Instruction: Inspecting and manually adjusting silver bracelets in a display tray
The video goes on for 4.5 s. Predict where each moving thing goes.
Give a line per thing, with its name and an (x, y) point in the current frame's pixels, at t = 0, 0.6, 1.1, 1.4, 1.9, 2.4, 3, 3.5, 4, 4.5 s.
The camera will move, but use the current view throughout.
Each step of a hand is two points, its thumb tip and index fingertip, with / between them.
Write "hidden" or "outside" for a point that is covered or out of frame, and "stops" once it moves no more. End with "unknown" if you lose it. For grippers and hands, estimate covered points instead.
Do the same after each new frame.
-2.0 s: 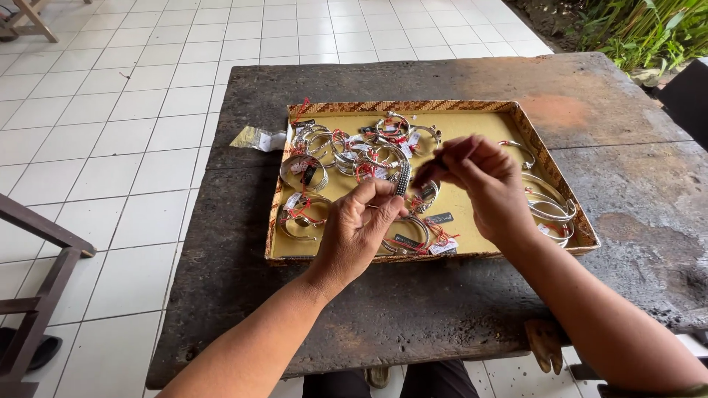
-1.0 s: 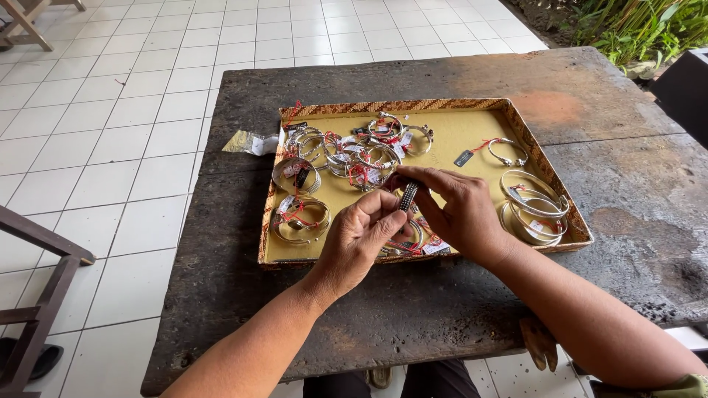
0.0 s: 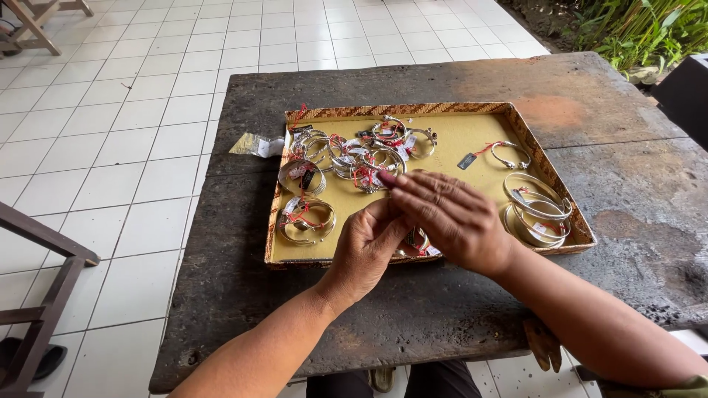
silver beaded cuff bracelet: hidden (420, 195) (425, 209) (416, 208) (427, 202) (418, 200) (389, 201) (389, 203) (414, 214) (409, 212)
maroon polishing cloth: (387, 179) (399, 172) (388, 189) (390, 179) (400, 179) (403, 179) (382, 222) (400, 220) (436, 217) (416, 213)
left hand: (417, 214)/(420, 224) (416, 212)/(420, 221) (424, 229)/(417, 235) (417, 220)/(422, 228) (421, 221)/(421, 233) (410, 217)/(415, 225) (376, 188)/(384, 170) (392, 197)/(390, 179) (410, 221)/(413, 219) (413, 218)/(412, 221)
right hand: (407, 204)/(386, 197) (425, 182)/(408, 165) (402, 196)/(393, 184) (415, 185)/(390, 176) (418, 183)/(405, 172) (422, 185)/(406, 171) (397, 226)/(395, 211) (401, 221)/(405, 223) (424, 188)/(422, 199) (413, 188)/(393, 186)

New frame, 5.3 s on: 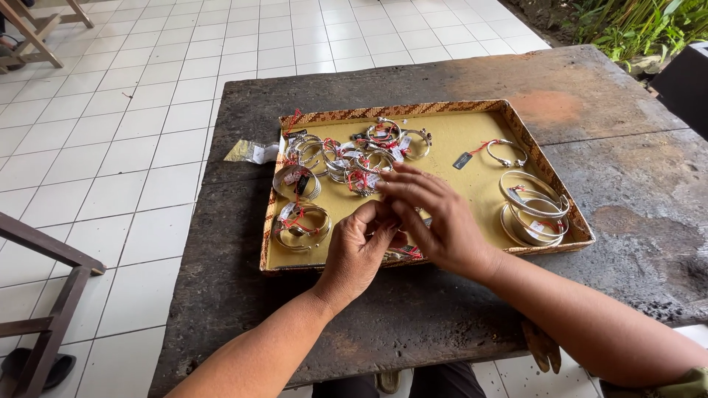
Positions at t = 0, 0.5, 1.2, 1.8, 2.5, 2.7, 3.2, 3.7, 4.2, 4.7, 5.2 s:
silver beaded cuff bracelet: hidden hidden (404, 207) (400, 193) (376, 183) (390, 197) (399, 205) (402, 205) (404, 206) (407, 205) (411, 204)
maroon polishing cloth: hidden hidden (393, 194) (386, 192) (396, 206) (399, 206) (407, 205) (396, 178) (403, 181) (409, 183) (415, 185)
left hand: (404, 220)/(406, 221) (403, 218)/(404, 221) (406, 218)/(406, 224) (404, 214)/(406, 218) (378, 196)/(384, 199) (397, 207)/(400, 211) (403, 216)/(404, 219) (389, 208)/(393, 217) (406, 221)/(405, 229) (404, 217)/(410, 228) (413, 222)/(412, 233)
right hand: (394, 205)/(377, 186) (395, 204)/(376, 182) (411, 180)/(390, 170) (394, 200)/(384, 168) (408, 215)/(408, 203) (411, 200)/(397, 197) (411, 189)/(385, 188) (397, 213)/(368, 210) (411, 198)/(395, 187) (407, 200)/(388, 189) (412, 189)/(399, 180)

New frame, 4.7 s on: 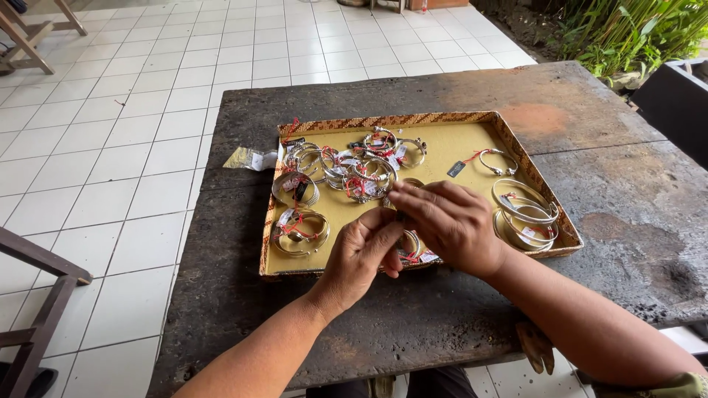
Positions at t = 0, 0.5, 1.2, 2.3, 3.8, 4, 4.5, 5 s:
left hand: (402, 222)/(408, 234) (410, 228)/(410, 238) (383, 213)/(390, 228) (394, 230)/(402, 238) (399, 220)/(404, 231) (392, 219)/(402, 232) (399, 216)/(405, 231) (405, 226)/(402, 235)
right hand: (405, 206)/(387, 195) (409, 195)/(397, 187) (399, 238)/(370, 212) (399, 219)/(388, 202) (413, 190)/(396, 178) (401, 211)/(384, 205) (407, 189)/(390, 183) (404, 191)/(393, 184)

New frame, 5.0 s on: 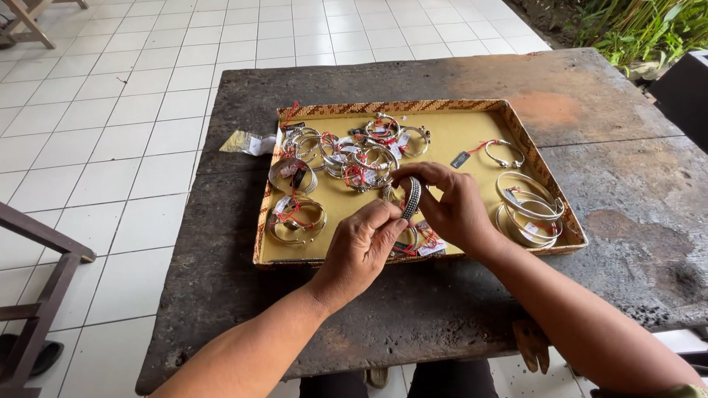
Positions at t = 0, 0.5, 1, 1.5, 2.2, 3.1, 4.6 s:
silver beaded cuff bracelet: (410, 199) (405, 201) (401, 233) (404, 250) (402, 247) (405, 221) (386, 208)
maroon polishing cloth: hidden hidden hidden hidden hidden (399, 202) (414, 194)
left hand: (404, 219)/(400, 228) (403, 219)/(379, 174) (408, 224)/(407, 190) (421, 244)/(422, 231) (415, 231)/(416, 225) (423, 250)/(415, 212) (380, 195)/(395, 175)
right hand: (405, 182)/(394, 174) (412, 184)/(394, 180) (403, 202)/(382, 190) (405, 228)/(388, 209) (398, 220)/(389, 210) (404, 204)/(385, 194) (410, 208)/(403, 200)

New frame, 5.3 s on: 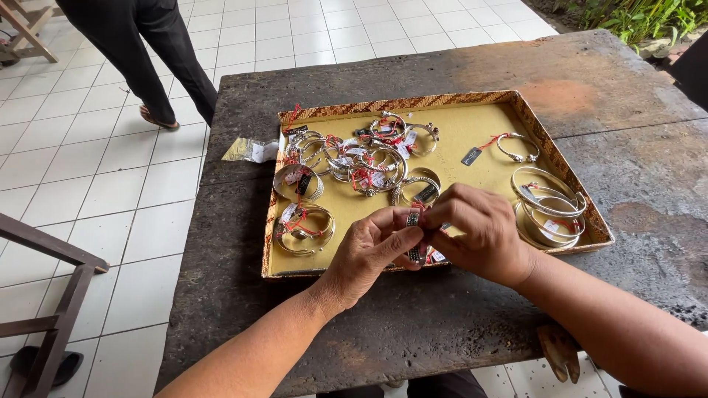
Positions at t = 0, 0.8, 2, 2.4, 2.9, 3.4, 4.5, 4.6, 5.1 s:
silver beaded cuff bracelet: (415, 238) (421, 231) (422, 237) (430, 252) (384, 210) (382, 211) (392, 216) (387, 210) (406, 201)
maroon polishing cloth: (428, 230) (434, 222) (435, 226) (430, 250) (442, 296) hidden (405, 216) (419, 200) (410, 195)
left hand: (419, 232)/(425, 213) (433, 263)/(425, 215) (435, 272)/(425, 216) (444, 295)/(443, 228) (378, 199)/(384, 175) (362, 191)/(391, 182) (396, 208)/(401, 180) (385, 198)/(388, 175) (386, 203)/(392, 208)
right hand: (417, 222)/(429, 227) (419, 225)/(430, 208) (420, 227)/(434, 214) (415, 258)/(422, 214) (437, 247)/(424, 237) (427, 248)/(419, 245) (408, 215)/(419, 210) (421, 199)/(425, 195) (420, 213)/(422, 195)

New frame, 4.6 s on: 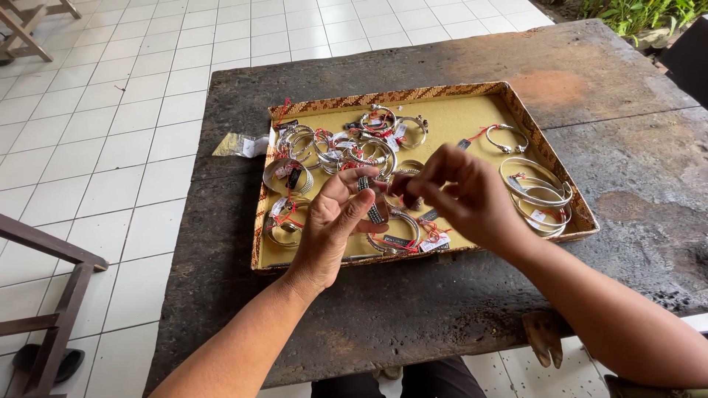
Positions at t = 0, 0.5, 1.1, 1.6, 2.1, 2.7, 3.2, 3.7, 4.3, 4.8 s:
silver beaded cuff bracelet: (373, 201) (392, 192) (385, 186) (394, 208) (408, 198) (391, 234) (412, 211) (400, 214) (404, 221) (364, 177)
maroon polishing cloth: (405, 191) (396, 186) (408, 164) (398, 181) (399, 187) (389, 185) (393, 198) (397, 177) (394, 176) (404, 183)
left hand: (370, 189)/(375, 167) (372, 195)/(379, 200) (380, 198)/(383, 199) (401, 223)/(407, 231) (404, 218)/(408, 223) (394, 219)/(406, 228) (416, 233)/(412, 244) (401, 222)/(410, 237) (415, 238)/(413, 233) (372, 201)/(367, 180)
right hand: (407, 190)/(411, 186) (405, 204)/(408, 186) (412, 179)/(394, 159) (401, 196)/(390, 190) (396, 179)/(386, 179) (396, 207)/(383, 197) (387, 193)/(376, 192) (393, 194)/(389, 189) (404, 195)/(389, 189) (402, 179)/(398, 195)

